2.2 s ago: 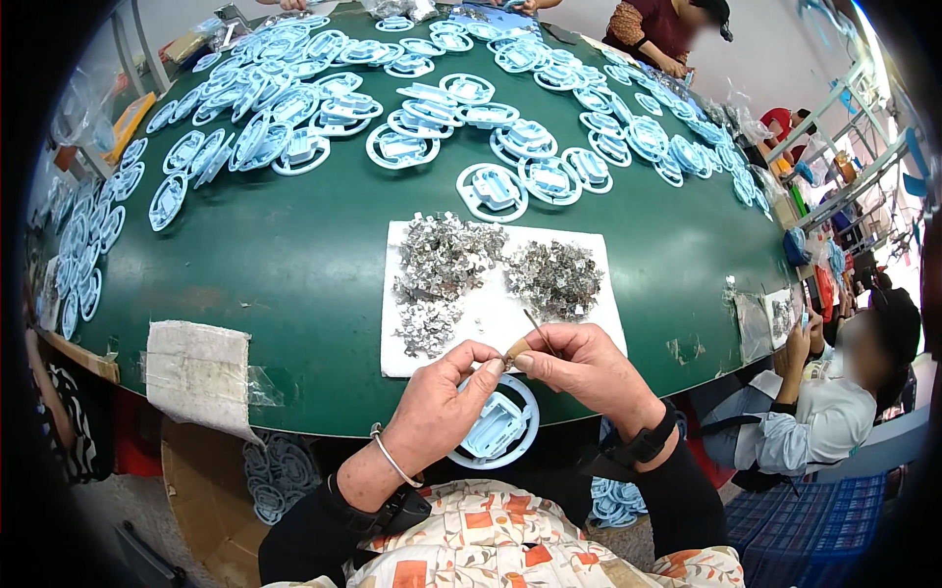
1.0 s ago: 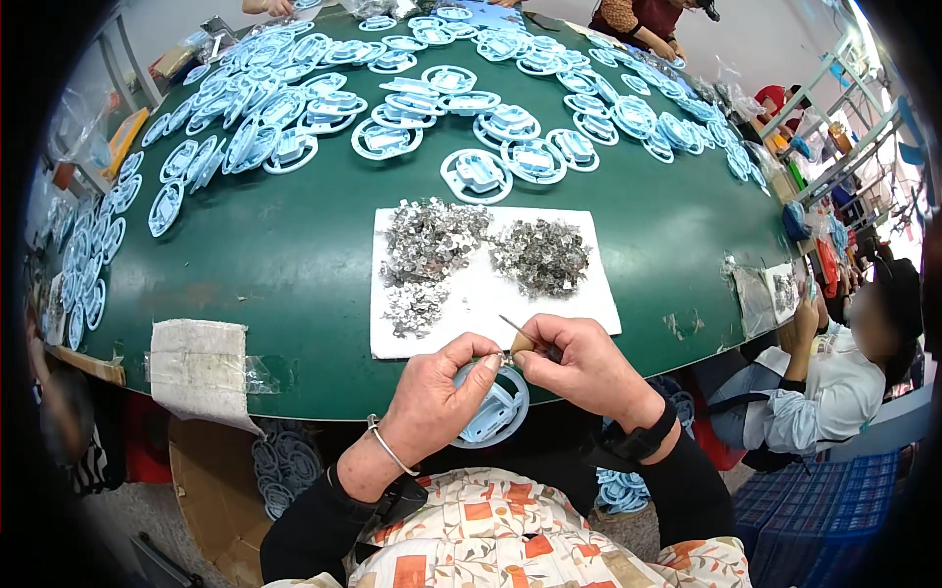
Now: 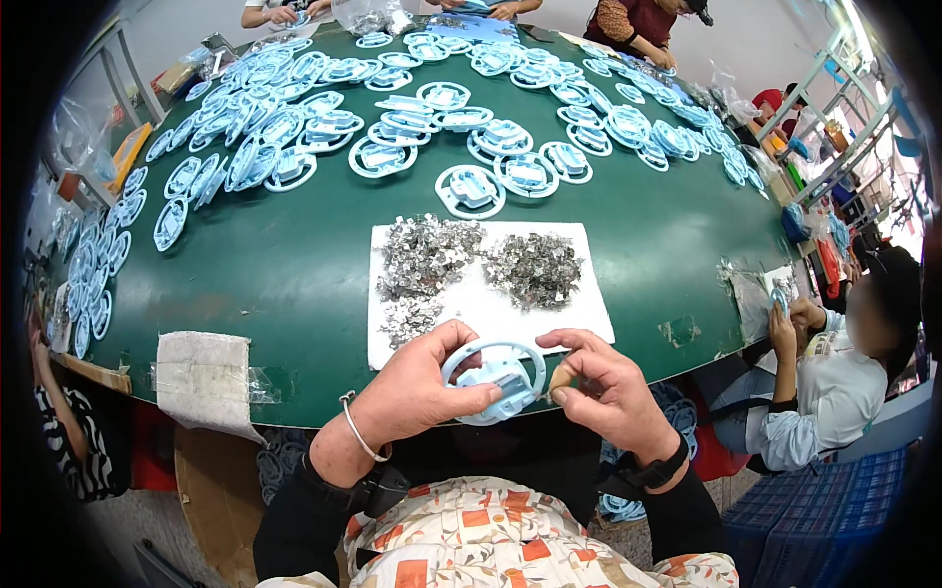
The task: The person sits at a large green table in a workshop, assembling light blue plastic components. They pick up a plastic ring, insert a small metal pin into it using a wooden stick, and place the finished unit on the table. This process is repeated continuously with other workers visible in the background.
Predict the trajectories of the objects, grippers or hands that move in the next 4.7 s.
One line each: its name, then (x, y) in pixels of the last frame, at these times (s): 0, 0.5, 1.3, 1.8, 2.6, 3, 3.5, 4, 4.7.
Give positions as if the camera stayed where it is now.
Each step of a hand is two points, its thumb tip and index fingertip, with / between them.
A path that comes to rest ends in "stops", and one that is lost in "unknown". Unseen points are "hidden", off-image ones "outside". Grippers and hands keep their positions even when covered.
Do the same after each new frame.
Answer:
light blue plastic ring: (493, 381) (487, 377) (487, 379) (489, 379) (505, 401) (508, 408) (459, 390) (463, 381) (514, 405)
thin metal pick tool: (583, 381) (556, 363) hidden hidden (549, 350) (574, 350) (479, 421) (488, 433) hidden
small metal contact clip: (549, 395) (524, 359) hidden hidden hidden hidden hidden hidden hidden
left hand: (502, 393)/(488, 351) (491, 381)/(468, 337) (492, 384)/(473, 339) (492, 381)/(474, 339) (499, 397)/(496, 355) (481, 380)/(502, 349) (467, 359)/(504, 358) (469, 360)/(507, 351) (499, 376)/(508, 359)
right hand: (557, 399)/(555, 393) (533, 362)/(535, 359) (520, 376)/(508, 356) (542, 381)/(516, 343) (540, 371)/(535, 367) (554, 368)/(535, 361) (496, 416)/(485, 376) (498, 421)/(489, 383) (555, 380)/(545, 376)

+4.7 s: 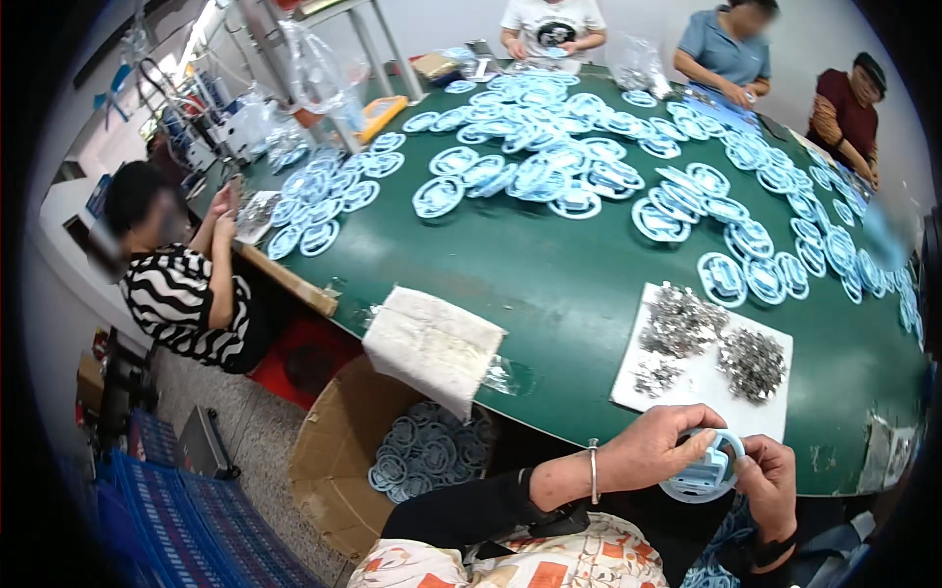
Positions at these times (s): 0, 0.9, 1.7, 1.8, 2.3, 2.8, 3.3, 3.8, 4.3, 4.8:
light blue plastic ring: (701, 466) (664, 456) (668, 460) (671, 461) (694, 428) (683, 452) (677, 456) (672, 452) (681, 448) (685, 455)
thin metal pick tool: hidden (705, 378) (719, 402) (727, 401) (763, 423) (746, 420) (729, 370) (720, 361) (728, 389) (745, 412)
small metal contact clip: hidden (693, 379) (696, 422) (702, 424) (735, 426) (719, 406) (695, 382) (695, 382) hidden hidden
small metal contact clip: hidden hidden hidden hidden hidden hidden hidden (714, 365) (713, 402) (717, 429)
left hand: (709, 437)/(715, 428) (676, 430)/(672, 433) (692, 416)/(687, 415) (693, 420)/(688, 417) (685, 430)/(685, 397) (685, 448)/(686, 421) (680, 450)/(682, 428) (686, 434)/(694, 420) (706, 405)/(701, 414) (710, 429)/(706, 431)
right hand: (737, 456)/(729, 452) (706, 387)/(702, 373) (705, 425)/(705, 420) (712, 426)/(712, 425) (738, 434)/(737, 432) (728, 415)/(727, 414) (728, 373)/(733, 368) (725, 373)/(729, 369) (721, 408)/(726, 400) (725, 430)/(720, 433)

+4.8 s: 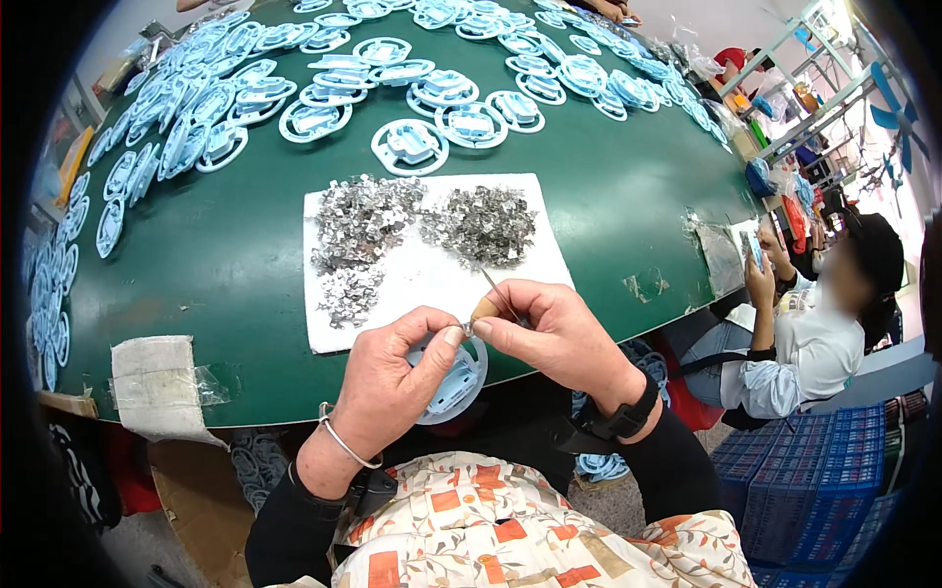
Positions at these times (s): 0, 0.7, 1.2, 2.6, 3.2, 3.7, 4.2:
light blue plastic ring: (443, 376) (445, 368) (444, 370) (432, 386) (446, 396) (439, 400) (416, 392)
thin metal pick tool: (497, 291) hidden hidden hidden (482, 278) (385, 279) hidden
small metal contact clip: (468, 328) (482, 355) (471, 350) hidden hidden hidden hidden
left hand: (457, 333)/(457, 335) (424, 325)/(444, 307) (433, 325)/(445, 308) (426, 351)/(464, 355) (430, 379)/(441, 341) (420, 374)/(435, 346) (389, 368)/(402, 336)
right hand: (479, 326)/(477, 329) (493, 366)/(498, 356) (486, 362)/(497, 353) (462, 369)/(463, 328) (481, 296)/(475, 280) (403, 287)/(392, 273) (383, 285)/(383, 282)

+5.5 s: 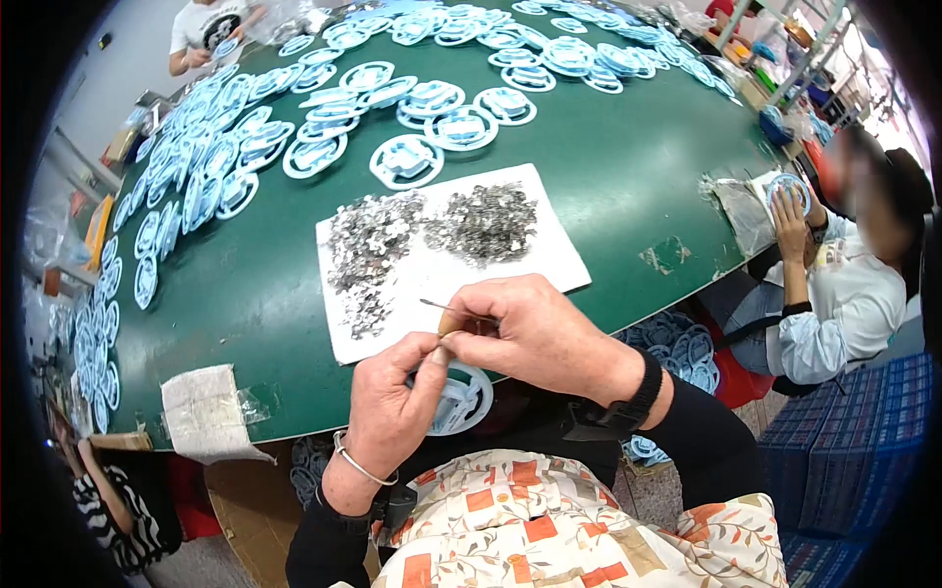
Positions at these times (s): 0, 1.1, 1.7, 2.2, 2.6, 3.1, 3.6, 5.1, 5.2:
light blue plastic ring: (452, 397) (463, 376) (465, 375) (467, 376) (466, 376) (466, 375) (510, 394) hidden hidden
thin metal pick tool: (450, 309) (463, 368) hidden hidden hidden hidden (533, 334) (586, 258) (574, 262)
small metal contact clip: (440, 343) (460, 360) hidden hidden hidden hidden hidden hidden hidden
left hand: (442, 350)/(447, 350) (442, 336)/(456, 329) (443, 333)/(456, 324) (444, 335)/(457, 327) (444, 335)/(455, 324) (442, 334)/(456, 325) (476, 369)/(497, 333) (289, 486)/(283, 481) (294, 490)/(286, 485)
right hand: (458, 338)/(456, 329) (483, 365)/(472, 349) (491, 383)/(471, 345) (527, 366)/(478, 338) (517, 366)/(472, 336) (508, 358)/(498, 340) (538, 357)/(527, 365) (580, 265)/(545, 277) (585, 269)/(551, 278)

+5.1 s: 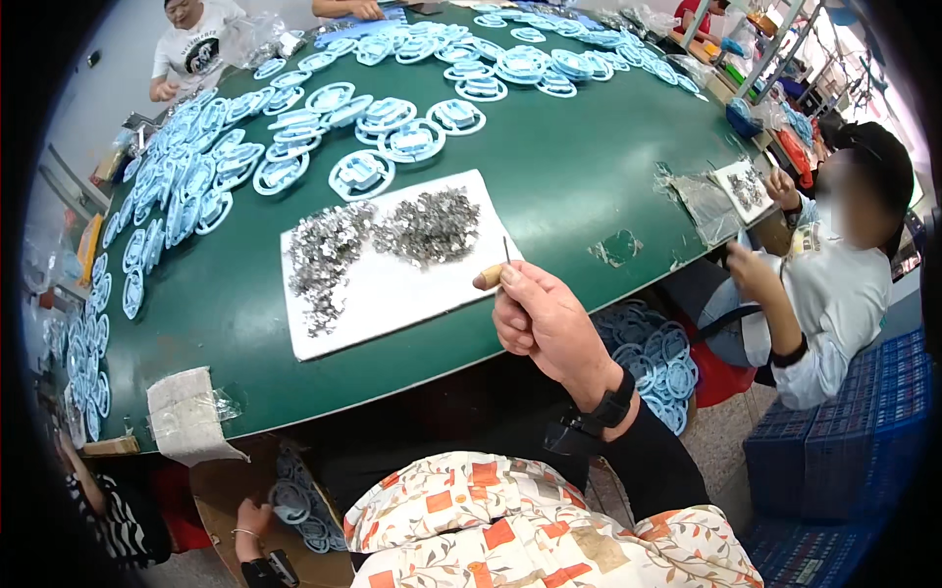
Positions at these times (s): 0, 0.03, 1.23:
thin metal pick tool: (508, 254) (496, 259) (522, 127)
left hand: (267, 506)/(261, 502) (271, 510)/(264, 506) (584, 270)/(546, 254)
right hand: (502, 261)/(470, 277) (507, 265)/(476, 277) (525, 140)/(502, 143)

